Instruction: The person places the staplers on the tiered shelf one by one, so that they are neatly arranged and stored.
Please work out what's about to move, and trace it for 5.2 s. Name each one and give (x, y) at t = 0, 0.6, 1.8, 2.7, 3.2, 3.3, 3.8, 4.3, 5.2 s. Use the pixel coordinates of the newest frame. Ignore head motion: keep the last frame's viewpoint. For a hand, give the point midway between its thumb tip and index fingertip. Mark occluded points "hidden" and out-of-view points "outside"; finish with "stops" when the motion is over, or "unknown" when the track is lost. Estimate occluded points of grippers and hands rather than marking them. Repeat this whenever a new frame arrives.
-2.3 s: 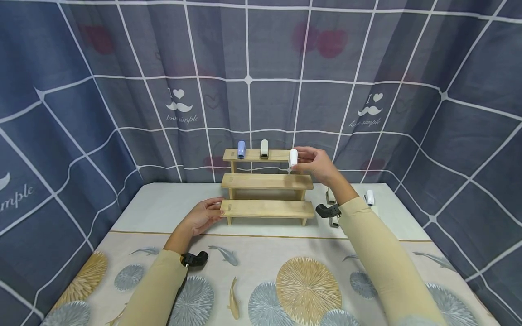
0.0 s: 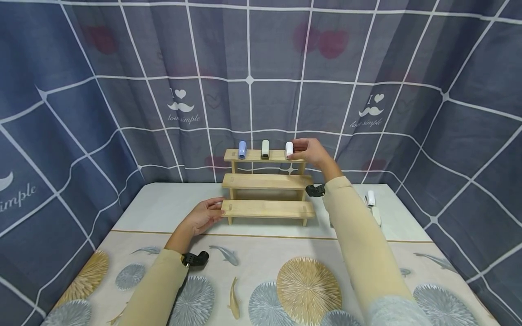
right hand: (289, 150) (307, 155) (343, 197) (370, 210) (373, 212) (373, 212) (373, 216) stops

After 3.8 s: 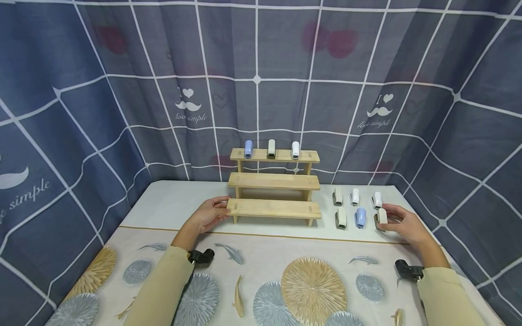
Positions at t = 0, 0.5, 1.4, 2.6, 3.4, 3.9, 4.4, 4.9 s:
cream stapler: (381, 219) (381, 219) (381, 220) (377, 221) (361, 224) (338, 225) (322, 221) (301, 215)
right hand: (380, 217) (380, 219) (381, 221) (377, 222) (361, 225) (337, 227) (322, 223) (299, 217)

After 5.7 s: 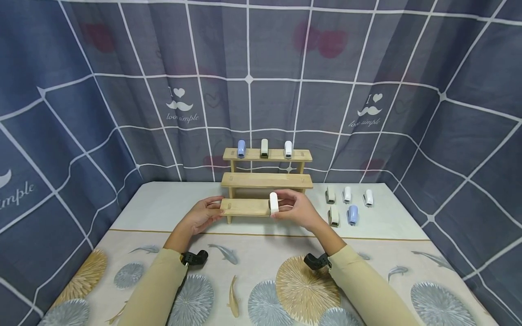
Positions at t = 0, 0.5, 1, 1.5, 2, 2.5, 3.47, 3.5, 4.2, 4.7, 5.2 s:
cream stapler: (273, 204) (260, 193) (248, 180) (243, 173) stops
right hand: (270, 206) (256, 195) (243, 181) (238, 175) (236, 175) (235, 176) (242, 175) (243, 175) (258, 185) (274, 193) (295, 201)

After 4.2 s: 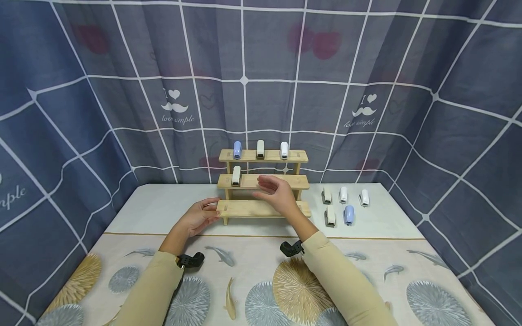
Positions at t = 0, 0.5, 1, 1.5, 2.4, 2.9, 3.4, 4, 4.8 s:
right hand: (254, 187) (270, 194) (291, 202) (314, 204) (347, 202) (350, 208) (348, 212) (347, 216) (348, 217)

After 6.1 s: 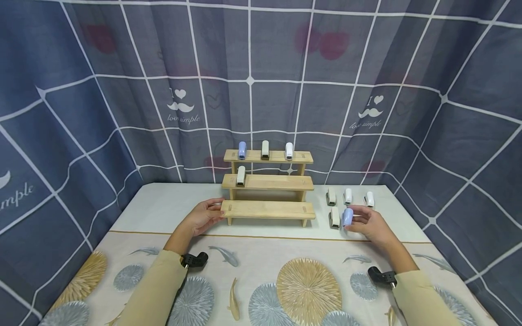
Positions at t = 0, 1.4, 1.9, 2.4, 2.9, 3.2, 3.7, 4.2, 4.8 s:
light blue stapler: (347, 217) (326, 217) (312, 213) (301, 210) (292, 205) (287, 202) (279, 193) (272, 185) (266, 177)
right hand: (348, 220) (326, 219) (311, 215) (300, 210) (292, 206) (286, 203) (277, 195) (270, 186) (263, 179)

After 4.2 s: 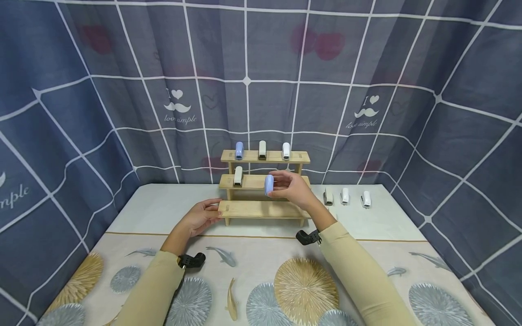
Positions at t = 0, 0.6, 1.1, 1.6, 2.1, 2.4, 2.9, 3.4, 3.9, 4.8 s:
light blue stapler: (269, 185) (263, 177) stops
right hand: (267, 186) (260, 179) (259, 178) (260, 178) (262, 178) (262, 177) (273, 180) (291, 191) (306, 198) (328, 202)

